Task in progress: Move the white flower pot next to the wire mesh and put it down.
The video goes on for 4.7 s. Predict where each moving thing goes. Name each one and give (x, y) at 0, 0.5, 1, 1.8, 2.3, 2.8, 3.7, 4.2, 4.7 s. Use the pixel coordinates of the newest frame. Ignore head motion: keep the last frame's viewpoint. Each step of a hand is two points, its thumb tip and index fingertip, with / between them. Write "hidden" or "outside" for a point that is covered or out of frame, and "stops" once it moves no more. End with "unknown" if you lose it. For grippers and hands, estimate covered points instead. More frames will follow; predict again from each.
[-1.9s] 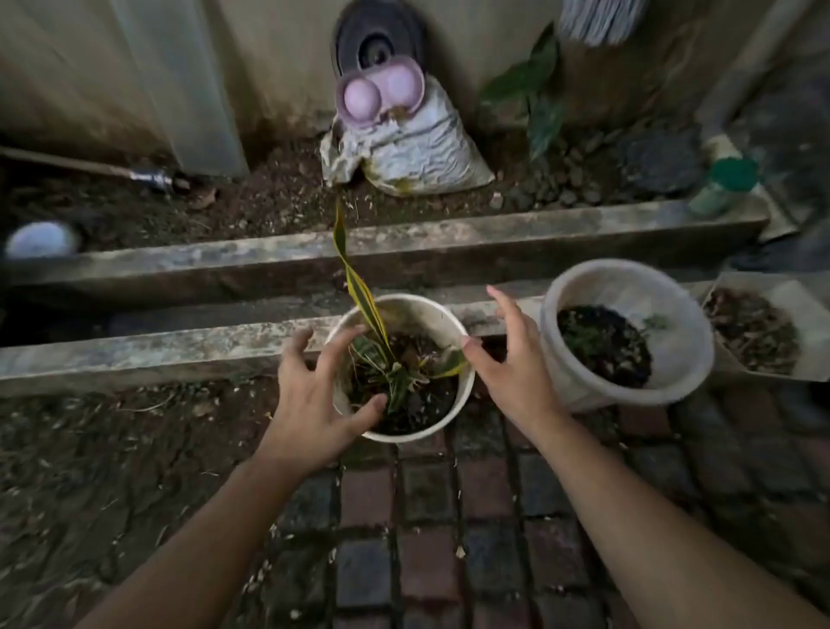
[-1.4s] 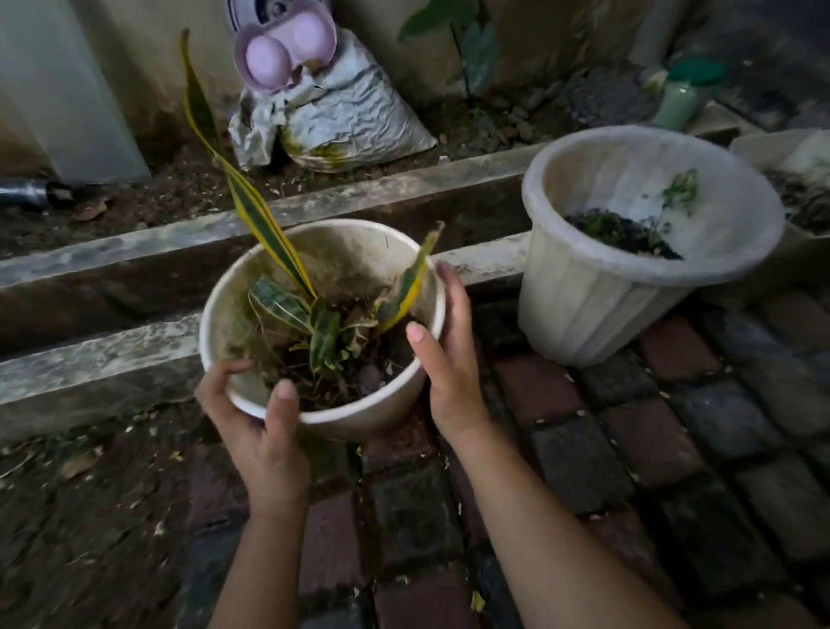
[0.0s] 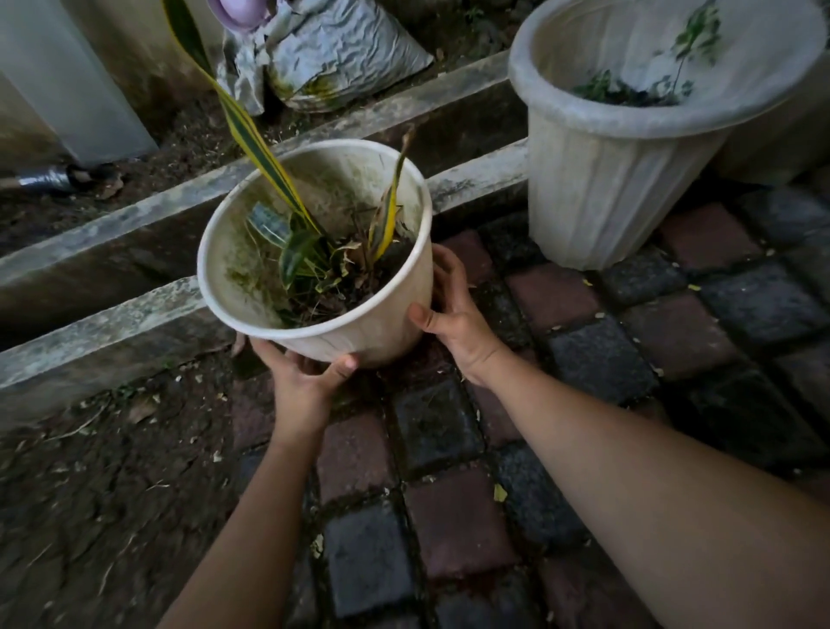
white pot with snake plant: (324, 259) (287, 224) hidden hidden hidden hidden hidden hidden hidden
left hand: (360, 353)/(277, 312) (349, 297)/(214, 252) unknown
right hand: (395, 307)/(420, 258) (357, 260)/(395, 187) unknown

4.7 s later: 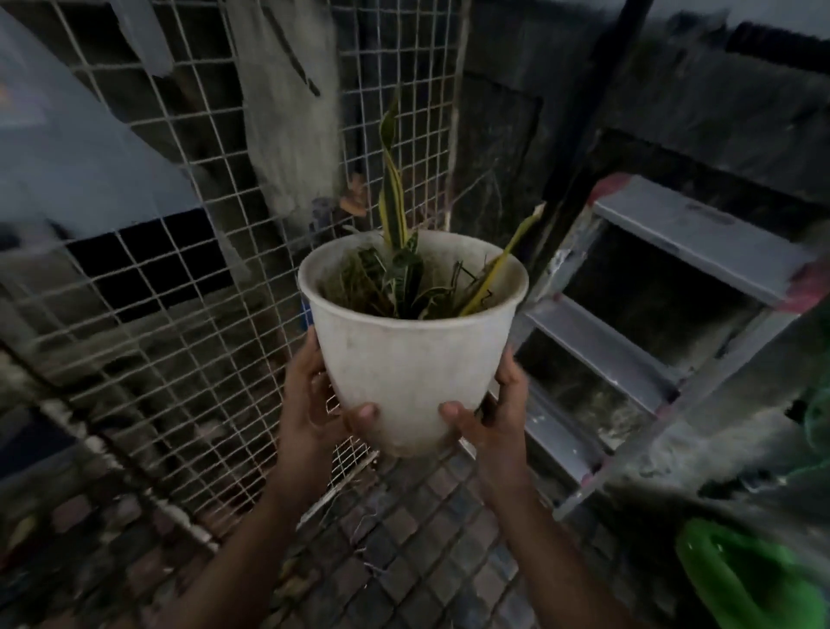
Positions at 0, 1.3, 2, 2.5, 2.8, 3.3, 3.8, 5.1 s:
white pot with snake plant: (410, 340) (404, 465) (402, 476) (405, 475) (406, 474) (408, 468) (413, 464) (416, 462)
left hand: (377, 412)/(327, 325) (402, 491)/(376, 456) (400, 502)/(374, 476) (390, 491)/(376, 477) (379, 465)/(374, 449) (383, 463)/(386, 463) (403, 475)/(397, 469) (407, 466)/(402, 465)
right hand: (441, 403)/(487, 344) (414, 485)/(434, 462) (413, 500)/(427, 481) (426, 482)/(429, 473) (420, 482)/(434, 464) (424, 471)/(437, 453) (437, 455)/(439, 439) (423, 466)/(425, 468)

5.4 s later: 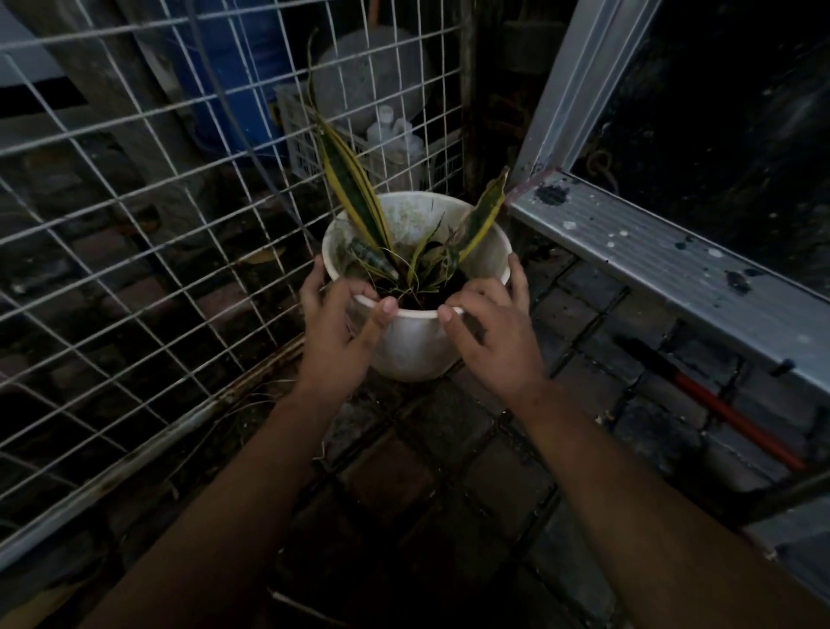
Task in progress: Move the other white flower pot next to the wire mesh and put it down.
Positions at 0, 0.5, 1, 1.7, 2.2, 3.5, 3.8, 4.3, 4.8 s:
white pot with snake plant: (415, 285) (336, 75) hidden hidden hidden hidden hidden hidden hidden
left hand: (390, 303)/(376, 300) outside unknown
right hand: (447, 306)/(448, 317) (296, 66)/(309, 107) unknown

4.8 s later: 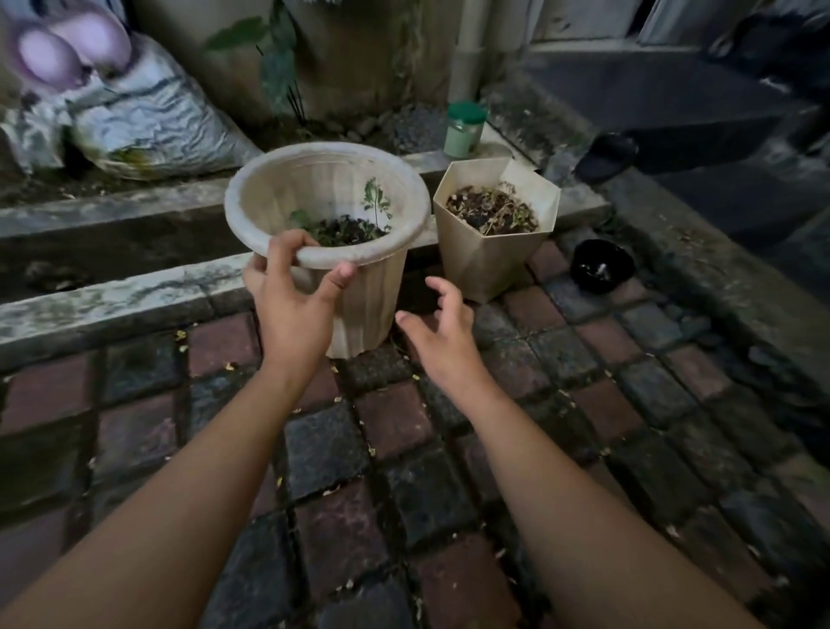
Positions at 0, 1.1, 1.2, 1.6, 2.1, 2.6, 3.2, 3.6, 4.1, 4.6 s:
ribbed white pot with small green seedling: (332, 244) (359, 277) (358, 276) (339, 285) (337, 277) (358, 258) hidden hidden hidden hidden
left hand: (348, 265)/(316, 247) (388, 297)/(332, 261) (418, 329)/(370, 303) (302, 309)/(282, 287) (377, 386)/(290, 325) (381, 367)/(305, 293) unknown
right hand: (395, 315)/(422, 283) (404, 334)/(441, 283) (399, 335)/(440, 292) (392, 357)/(419, 328) (386, 351)/(413, 309) (387, 353)/(417, 311) unknown

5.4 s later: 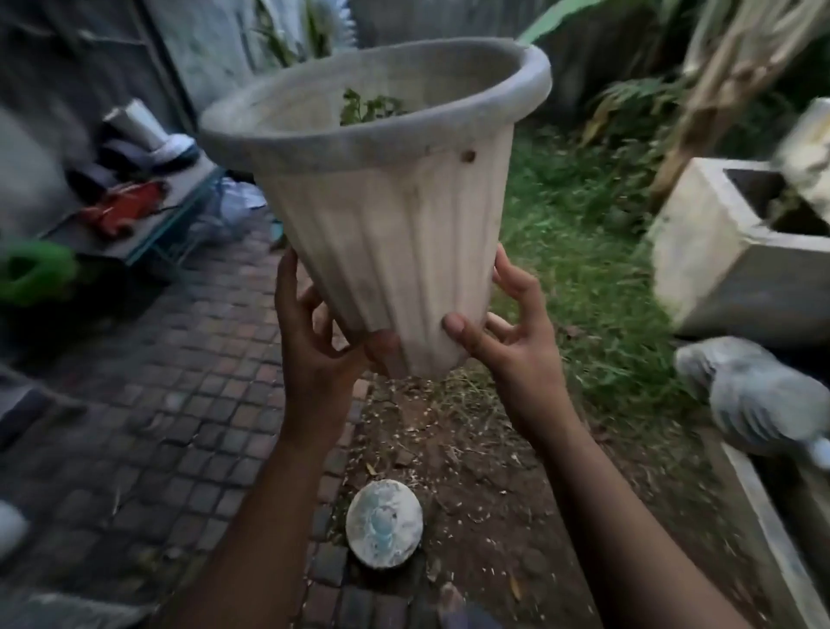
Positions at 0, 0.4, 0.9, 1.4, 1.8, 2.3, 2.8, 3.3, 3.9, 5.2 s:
ribbed white pot with small green seedling: (392, 208) (40, 197) outside outside outside outside outside outside (11, 546) (17, 544)
left hand: (397, 339)/(301, 245) (119, 294)/outside outside outside outside outside (33, 524)/(6, 574) (46, 532)/(10, 571) (59, 525)/(25, 577) (2, 585)/outside
right hand: (447, 314)/(489, 254) (158, 263)/(175, 206) outside outside outside outside (27, 509)/(9, 513) (43, 524)/(19, 527) (44, 517)/(27, 527) (10, 524)/outside

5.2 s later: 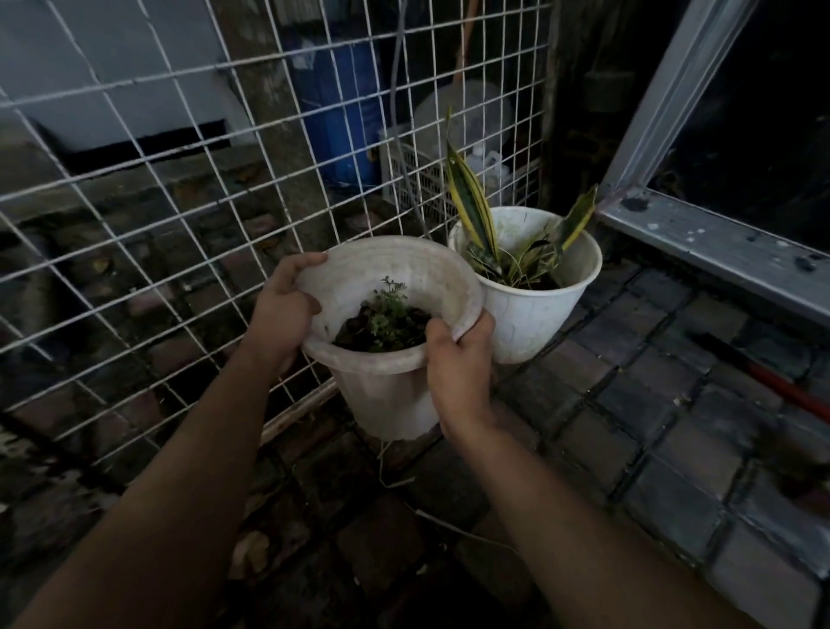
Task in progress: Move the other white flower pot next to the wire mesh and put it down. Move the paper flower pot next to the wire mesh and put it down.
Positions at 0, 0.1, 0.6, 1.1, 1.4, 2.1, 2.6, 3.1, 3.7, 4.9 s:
ribbed white pot with small green seedling: (389, 335) (392, 333) (400, 327) (402, 328) (403, 324) (376, 281) (376, 281) hidden hidden hidden
left hand: (312, 312)/(325, 262) (314, 316)/(329, 265) (330, 319)/(333, 271) (363, 312)/(353, 334) (359, 315)/(356, 334) (324, 204)/(304, 187) unknown
right hand: (435, 323)/(456, 301) (442, 317)/(462, 296) (461, 298)/(467, 281) (406, 331)/(409, 336) (421, 336)/(423, 346) (429, 280)/(404, 227) unknown

